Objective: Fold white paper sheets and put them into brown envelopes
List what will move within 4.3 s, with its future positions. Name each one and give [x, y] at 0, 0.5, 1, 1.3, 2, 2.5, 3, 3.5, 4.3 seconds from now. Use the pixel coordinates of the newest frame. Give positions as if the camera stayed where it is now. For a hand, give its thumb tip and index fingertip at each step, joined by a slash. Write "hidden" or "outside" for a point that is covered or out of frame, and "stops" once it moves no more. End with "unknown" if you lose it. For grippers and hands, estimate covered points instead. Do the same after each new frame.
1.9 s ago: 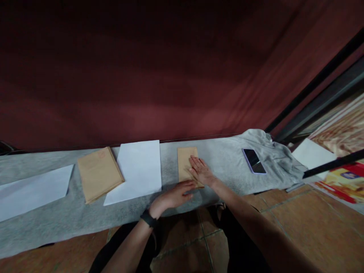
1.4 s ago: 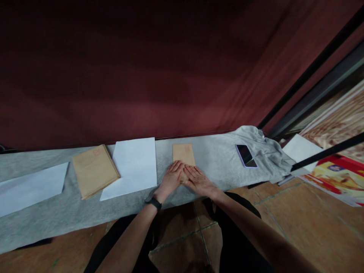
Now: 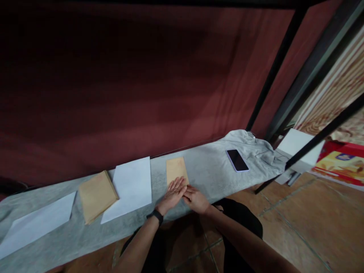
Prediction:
left hand: [185, 189]/[185, 180] [181, 197]/[184, 190] [180, 193]/[183, 191] [174, 188]/[179, 188] [175, 185]/[180, 178] [184, 172]/[185, 165] [179, 195]/[183, 185] [178, 196]/[182, 188] [174, 193]/[168, 178]
right hand: [183, 198]/[178, 196] [185, 185]/[180, 185] [181, 172]/[180, 164] [180, 179]/[179, 169] [185, 185]/[180, 186] [184, 188]/[181, 192] [188, 184]/[186, 188] [190, 182]/[188, 184] [177, 204]/[180, 185]

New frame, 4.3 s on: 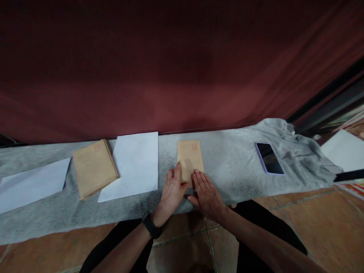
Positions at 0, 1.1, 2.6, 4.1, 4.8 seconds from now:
left hand: [185, 183]/[180, 163] [189, 174]/[184, 167] [182, 185]/[187, 173] [198, 164]/[200, 153] [207, 190]/[207, 175]
right hand: [188, 197]/[193, 176] [207, 163]/[203, 154] [189, 166]/[190, 153] [201, 167]/[199, 187] [207, 153]/[204, 158]

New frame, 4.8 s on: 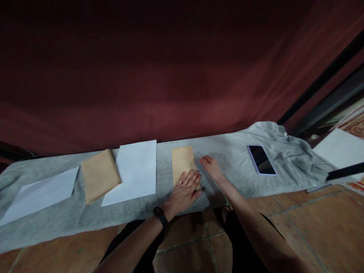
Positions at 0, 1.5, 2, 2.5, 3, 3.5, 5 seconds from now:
left hand: [201, 193]/[202, 178] [205, 208]/[202, 186] [204, 212]/[198, 189] [194, 198]/[196, 188] [176, 182]/[180, 171] [175, 187]/[182, 177] [190, 166]/[192, 158]
right hand: [201, 158]/[199, 162] [196, 158]/[195, 155] [182, 174]/[179, 166] [186, 160]/[190, 150] [185, 171]/[188, 160] [185, 178]/[186, 166] [176, 205]/[173, 189]

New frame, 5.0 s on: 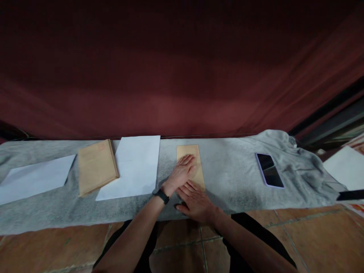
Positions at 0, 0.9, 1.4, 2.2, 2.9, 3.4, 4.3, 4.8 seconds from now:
left hand: [194, 168]/[197, 159] [203, 183]/[206, 170] [209, 205]/[210, 184] [210, 226]/[209, 195] [195, 184]/[201, 187] [196, 171]/[197, 162] [203, 187]/[205, 173] [207, 217]/[208, 193]
right hand: [176, 208]/[174, 190] [202, 172]/[196, 184] [203, 165]/[197, 164] [193, 165]/[196, 155] [191, 179]/[191, 165] [183, 202]/[185, 186] [207, 171]/[200, 170] [198, 173]/[193, 167]

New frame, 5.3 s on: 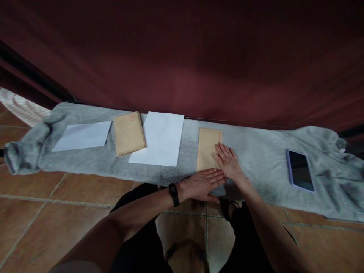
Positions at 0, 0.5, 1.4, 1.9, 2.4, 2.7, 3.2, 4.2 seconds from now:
left hand: [220, 203]/[227, 181] [218, 206]/[226, 183] [214, 171]/[213, 157] [214, 164]/[208, 148] [214, 166]/[211, 151] [209, 163]/[210, 150] [211, 154]/[213, 143] [210, 154]/[204, 141]

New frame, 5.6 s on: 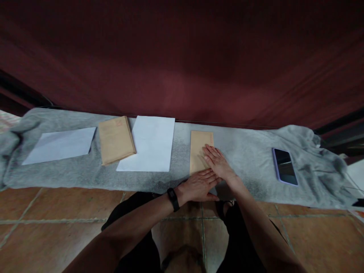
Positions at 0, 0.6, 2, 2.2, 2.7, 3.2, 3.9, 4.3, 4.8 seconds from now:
left hand: [220, 200]/[223, 180] [220, 205]/[226, 188] [216, 175]/[216, 158] [217, 182]/[218, 164] [207, 176]/[211, 171] [203, 168]/[206, 167] [205, 168]/[202, 165] [202, 169]/[194, 160] [199, 171]/[196, 155]
right hand: [206, 158]/[203, 149] [204, 157]/[204, 147] [223, 155]/[218, 159] [220, 157]/[215, 160] [218, 160]/[215, 162] [217, 154]/[214, 157] [216, 159]/[212, 159] [219, 160]/[217, 157] [207, 162]/[207, 150]

